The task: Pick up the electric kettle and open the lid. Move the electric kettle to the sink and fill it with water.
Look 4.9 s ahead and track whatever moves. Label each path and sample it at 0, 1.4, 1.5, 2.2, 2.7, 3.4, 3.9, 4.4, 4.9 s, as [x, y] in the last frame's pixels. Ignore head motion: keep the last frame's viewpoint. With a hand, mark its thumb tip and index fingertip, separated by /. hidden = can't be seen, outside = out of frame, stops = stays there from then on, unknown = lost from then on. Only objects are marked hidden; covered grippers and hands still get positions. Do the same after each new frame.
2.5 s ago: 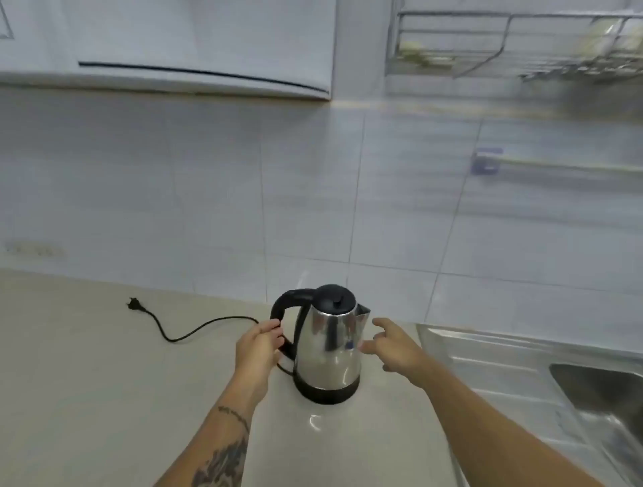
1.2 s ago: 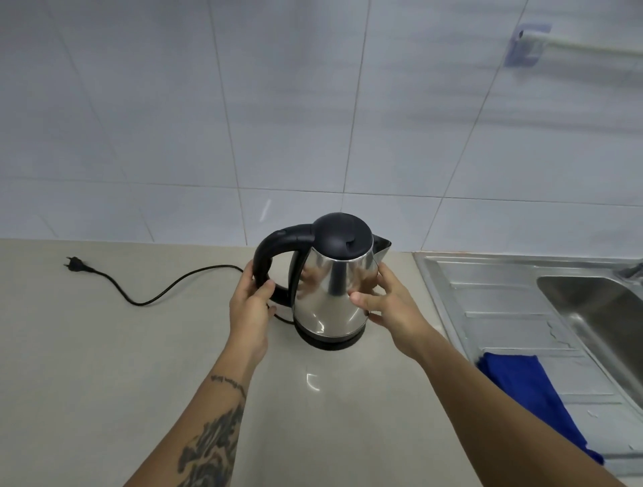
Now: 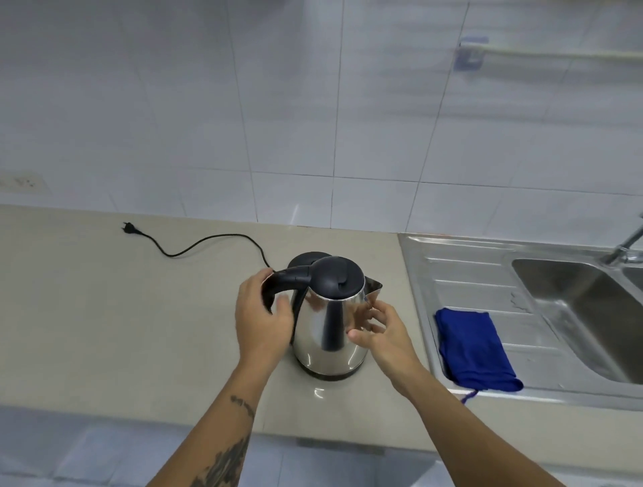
stainless steel electric kettle: [330, 318] [330, 320] [331, 320] [456, 278] outside outside [624, 283] [608, 279] [589, 284]
left hand: [279, 295]/[273, 270] [260, 267]/[281, 286] [255, 275]/[280, 285] [378, 263]/[380, 246] [591, 280]/[598, 266] [606, 264]/[602, 254] [583, 267]/[580, 257] [576, 265]/[575, 260] [555, 270]/[554, 266]
right hand: [347, 336]/[363, 300] [352, 332]/[360, 302] [352, 337]/[357, 304] [486, 304]/[499, 259] outside outside outside outside outside

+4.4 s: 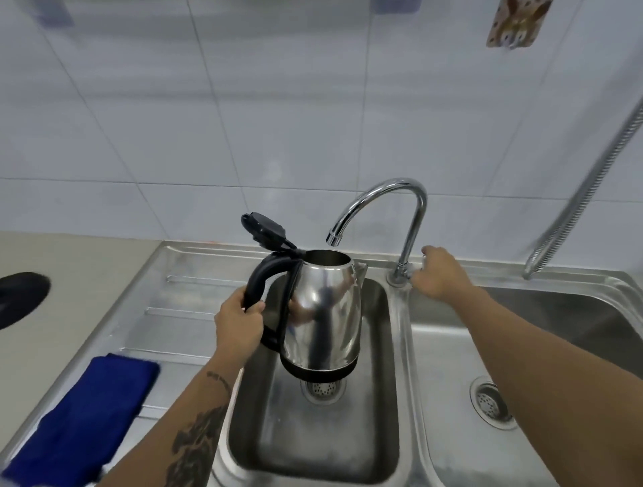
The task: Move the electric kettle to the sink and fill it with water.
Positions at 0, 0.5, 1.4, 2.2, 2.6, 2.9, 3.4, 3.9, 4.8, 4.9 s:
stainless steel electric kettle: [320, 315] [309, 319] [293, 315] [287, 323] [297, 324] [308, 316] [316, 314] [318, 311] [317, 326] [315, 326]
chrome faucet lever: [418, 267] [412, 285] [397, 292] stops
left hand: [257, 302]/[262, 294] [253, 303]/[257, 298] [236, 304]/[239, 293] [235, 311]/[235, 292] [246, 306]/[247, 292] [258, 301]/[257, 288] [263, 310]/[265, 292] [261, 302]/[264, 284] [261, 312]/[265, 297] [260, 313]/[263, 297]
right hand: [407, 279]/[423, 263] [399, 337]/[414, 292] [301, 326]/[320, 289] [289, 349]/[318, 296] [305, 341]/[322, 314] [321, 328]/[329, 305] [331, 329]/[338, 290] [349, 316]/[360, 285] [350, 342]/[360, 314] [341, 345]/[345, 324]

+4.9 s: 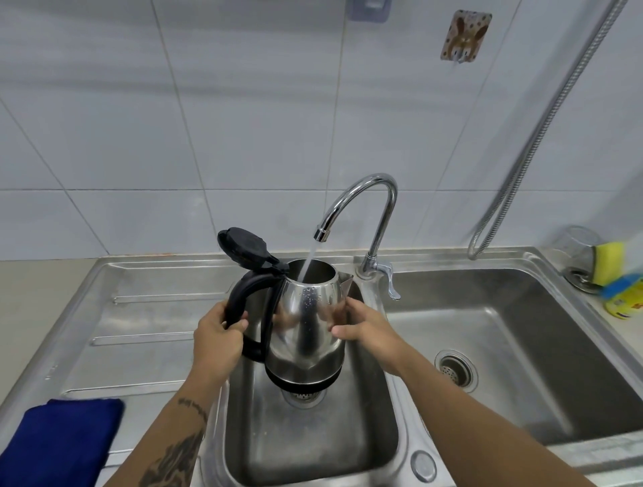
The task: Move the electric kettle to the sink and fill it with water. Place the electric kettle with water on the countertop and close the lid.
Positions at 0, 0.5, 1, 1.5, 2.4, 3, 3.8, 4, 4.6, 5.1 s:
stainless steel electric kettle: [305, 325] [303, 322] [301, 313] [301, 313] [301, 323] [303, 311] [293, 324] [285, 345] [231, 391] outside
chrome faucet lever: [390, 283] [390, 283] [390, 283] [390, 283] [388, 278] [391, 267] [393, 253] stops
left hand: [244, 322]/[247, 304] [242, 320]/[244, 301] [240, 314]/[242, 292] [241, 317]/[241, 292] [242, 314]/[242, 301] [242, 305]/[242, 293] [224, 318]/[224, 304] [210, 341]/[210, 326] [101, 431]/[100, 385] outside
right hand: [336, 339]/[333, 320] [321, 338]/[321, 300] [320, 328]/[327, 296] [315, 330]/[322, 298] [376, 308]/[381, 281] [391, 270]/[396, 263] [339, 327]/[336, 302] [314, 374]/[314, 338] [272, 435]/[269, 357] outside

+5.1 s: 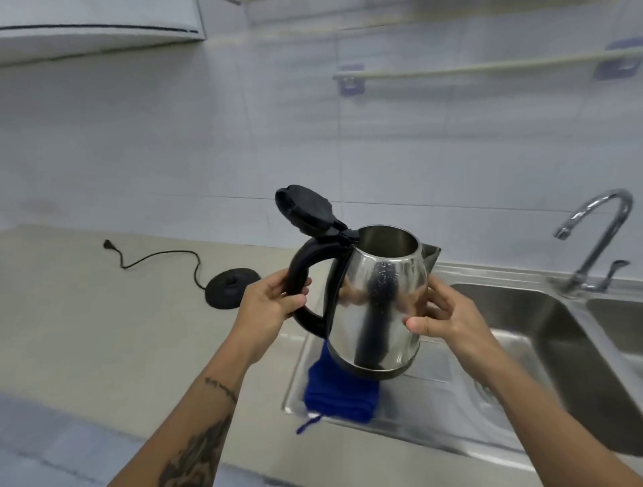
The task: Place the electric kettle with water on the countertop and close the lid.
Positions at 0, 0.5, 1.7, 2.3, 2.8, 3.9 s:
stainless steel electric kettle: [376, 301] [232, 314] [185, 312] [200, 316] stops
left hand: [301, 301]/[303, 271] [180, 313]/[184, 287] [125, 263]/[135, 244] [203, 287]/[216, 260] [201, 273]/[213, 259] [199, 276]/[215, 264]
right hand: [408, 332]/[402, 286] [245, 338]/[261, 294] [217, 337]/[226, 295] [218, 333]/[238, 295] [221, 333]/[236, 295] [226, 335]/[240, 294]

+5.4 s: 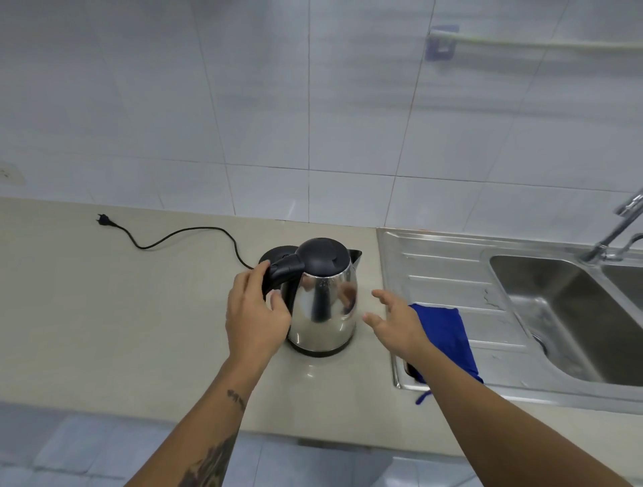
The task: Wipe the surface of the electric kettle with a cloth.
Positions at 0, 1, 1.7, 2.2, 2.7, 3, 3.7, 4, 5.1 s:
stainless steel electric kettle: [320, 298] [335, 299] [311, 299] [313, 298] [311, 299] [309, 300] stops
blue cloth: [445, 341] [442, 334] [334, 306] [320, 335] [323, 334] [334, 335] [342, 308] [343, 338] [341, 320]
left hand: [274, 292]/[266, 262] [298, 299]/[322, 247] [300, 285]/[331, 251] [293, 281]/[321, 250] [296, 281]/[319, 248] [296, 286]/[322, 249] [318, 293]/[327, 252] [302, 290]/[326, 249] [294, 278]/[325, 244]
right hand: [365, 313]/[374, 290] [443, 340]/[441, 307] [328, 319]/[348, 283] [338, 329]/[364, 294] [309, 339]/[354, 312] [334, 332]/[348, 293] [343, 324]/[355, 269] [347, 342]/[347, 293] [341, 328]/[340, 288]

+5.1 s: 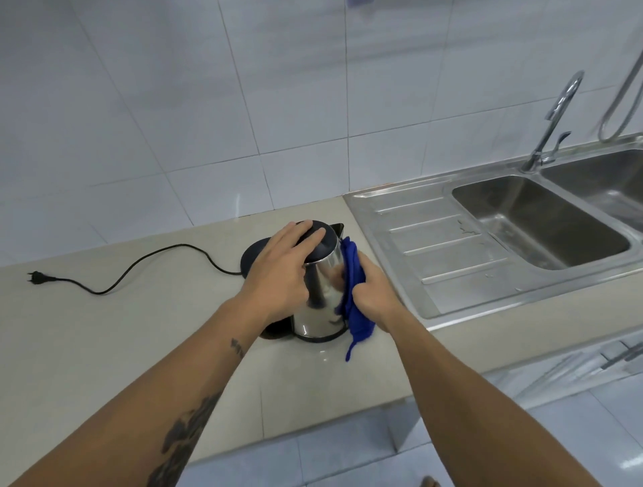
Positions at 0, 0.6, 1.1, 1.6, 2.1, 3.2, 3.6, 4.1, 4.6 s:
stainless steel electric kettle: [315, 282] [310, 280] [313, 284] [324, 279] [319, 277] [348, 277] [349, 270] [341, 271] [349, 268]
blue cloth: [355, 291] [328, 317] [346, 306] [363, 303] [355, 265] [375, 279] [361, 252] [377, 276] [362, 247]
left hand: [297, 265]/[318, 221] [300, 264]/[310, 223] [300, 260]/[310, 217] [299, 256]/[332, 224] [330, 247]/[320, 211] [347, 227]/[312, 213] [356, 234]/[324, 211] [363, 230]/[311, 208] [357, 255]/[326, 205]
right hand: [355, 299]/[340, 261] [309, 347]/[348, 286] [341, 311]/[341, 265] [351, 286]/[349, 258] [357, 284]/[347, 243] [387, 287]/[362, 244] [384, 263]/[349, 226] [393, 269]/[354, 249] [377, 278]/[357, 229]

